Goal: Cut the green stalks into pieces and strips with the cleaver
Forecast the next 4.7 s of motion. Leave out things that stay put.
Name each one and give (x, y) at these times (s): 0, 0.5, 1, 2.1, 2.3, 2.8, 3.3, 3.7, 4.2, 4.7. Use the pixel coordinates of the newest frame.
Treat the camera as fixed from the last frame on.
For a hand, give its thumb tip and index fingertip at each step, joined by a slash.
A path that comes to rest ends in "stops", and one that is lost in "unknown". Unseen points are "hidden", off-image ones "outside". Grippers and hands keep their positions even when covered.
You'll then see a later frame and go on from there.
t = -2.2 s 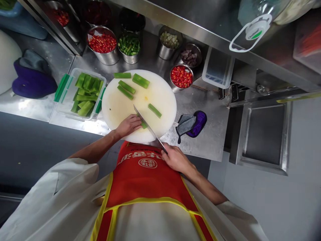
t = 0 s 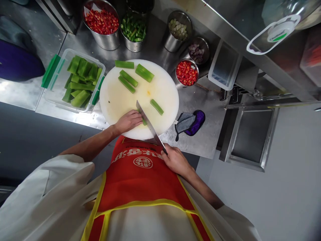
steel cleaver with black handle: (151, 127) (147, 121) (151, 127) (149, 123) (150, 125) (146, 121) (149, 115) (147, 122) (142, 125) (139, 126)
green stalk piece: (143, 120) (143, 121) (143, 121) (143, 121) (143, 121) (145, 120) (152, 115) (144, 119) (140, 120) (138, 121)
left hand: (143, 123)/(145, 121) (142, 122)/(145, 122) (142, 122)/(145, 122) (141, 121)/(143, 121) (141, 121)/(143, 121) (141, 121)/(143, 121) (140, 122)/(142, 121) (131, 128)/(134, 126) (134, 127)/(135, 126) (132, 131)/(137, 128)
right hand: (163, 151)/(160, 150) (157, 144)/(156, 144) (161, 150)/(159, 148) (160, 147)/(160, 148) (161, 148)/(159, 148) (156, 143)/(155, 144) (158, 143)/(155, 139) (158, 151)/(150, 136) (150, 151)/(143, 138) (143, 153)/(139, 138)

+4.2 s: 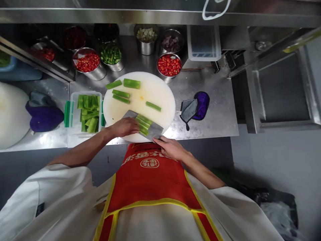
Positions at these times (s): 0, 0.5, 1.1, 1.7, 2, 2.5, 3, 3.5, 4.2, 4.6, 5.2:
steel cleaver with black handle: (147, 128) (144, 129) (144, 131) (144, 137) (148, 149) (164, 165) (163, 162) (161, 158) (148, 150) (152, 151) (155, 148)
left hand: (140, 132)/(141, 131) (140, 136)/(144, 132) (137, 129)/(142, 128) (144, 128)/(149, 124) (144, 126)/(150, 119) (143, 123)/(146, 120) (143, 123)/(146, 118) (140, 122)/(141, 119) (143, 123)/(143, 121) stops
right hand: (163, 149)/(152, 139) (157, 153)/(149, 140) (154, 155)/(148, 142) (154, 157)/(147, 146) (163, 176)/(154, 162) (178, 209)/(167, 184) (171, 203)/(164, 181) (160, 189)/(159, 170) (144, 176)/(146, 161) (144, 177)/(147, 160) (149, 176)/(151, 161)

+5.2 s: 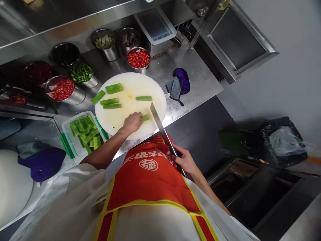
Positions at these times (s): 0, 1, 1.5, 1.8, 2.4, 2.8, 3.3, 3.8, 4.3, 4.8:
steel cleaver with black handle: (164, 133) (165, 121) (157, 117) (158, 117) (167, 107) (163, 100) (150, 116) (149, 117) (152, 116) (151, 115)
green stalk piece: (144, 118) (147, 102) (148, 101) (148, 101) (144, 103) stops
green stalk piece: (112, 106) (112, 106) (112, 106) (112, 106) (114, 107) (142, 121) (143, 120) (143, 119) (141, 124) (143, 117)
left hand: (142, 121)/(142, 119) (148, 106)/(148, 97) (147, 105)/(149, 96) (150, 104)/(147, 95) (111, 113)/(112, 106) (139, 122)/(141, 121) (145, 123)/(144, 121) (145, 122)/(144, 120) (143, 129)/(143, 125) (146, 122)/(146, 119)
right hand: (172, 158)/(166, 146) (168, 142)/(166, 131) (159, 138)/(158, 127) (160, 137)/(159, 128) (171, 125)/(172, 122) (179, 112)/(177, 113) (171, 119)/(170, 120) stops

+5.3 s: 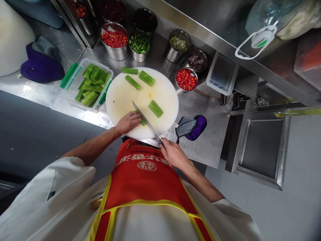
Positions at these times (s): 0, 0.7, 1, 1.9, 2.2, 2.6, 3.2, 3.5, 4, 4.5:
steel cleaver with black handle: (148, 124) (146, 121) (148, 123) (146, 121) (144, 119) (145, 121) (143, 120) (145, 120) (147, 125) (143, 118)
right hand: (161, 145)/(161, 145) (159, 143)/(158, 143) (160, 146)/(160, 145) (157, 143)/(157, 143) (156, 140)/(156, 140) (157, 142)/(157, 142) (156, 142)/(156, 142) (157, 141)/(157, 141) (160, 145)/(159, 145) (155, 138)/(155, 139)

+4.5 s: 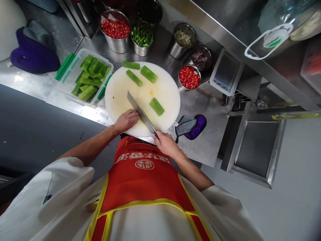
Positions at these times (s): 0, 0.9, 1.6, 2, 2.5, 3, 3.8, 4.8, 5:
steel cleaver with black handle: (143, 116) (144, 118) (142, 120) (138, 120) (135, 123) (135, 124) (136, 125) (149, 153) (150, 151)
green stalk piece: (142, 118) (142, 116) (139, 117) (137, 116) (135, 117) (137, 117) (142, 116) (141, 113) (142, 113)
left hand: (139, 120)/(140, 120) (130, 126)/(134, 122) (134, 126)/(140, 123) (129, 126)/(135, 126) (128, 127)/(131, 127) (134, 114)/(136, 118) (138, 118)/(145, 116) (144, 111)/(145, 110) (146, 110)/(146, 109)
right hand: (155, 137)/(155, 137) (153, 143)/(147, 131) (147, 144)/(144, 129) (140, 146)/(140, 131) (136, 149)/(137, 133) (135, 148)/(137, 133) (136, 148)/(138, 134) (146, 193)/(148, 172) (145, 190)/(148, 170)

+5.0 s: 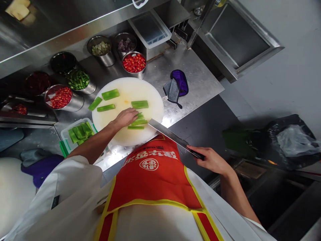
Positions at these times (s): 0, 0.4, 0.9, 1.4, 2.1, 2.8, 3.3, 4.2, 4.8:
steel cleaver with black handle: (172, 135) (171, 134) (170, 131) (162, 135) (160, 134) (171, 133) stops
left hand: (137, 116)/(138, 116) (137, 118)/(138, 116) (137, 119)/(139, 118) (142, 123)/(143, 120) (141, 120)/(144, 115) (143, 120)/(145, 118) (139, 112)/(140, 113) (137, 131)/(136, 132) (136, 123)/(141, 118)
right hand: (198, 159)/(185, 147) (196, 158)/(184, 146) (186, 149)/(182, 147) (179, 151)/(175, 148) (179, 151)/(175, 148) (188, 152)/(186, 151) (187, 152)/(185, 151) (187, 152)/(184, 150) (185, 152)/(183, 150)

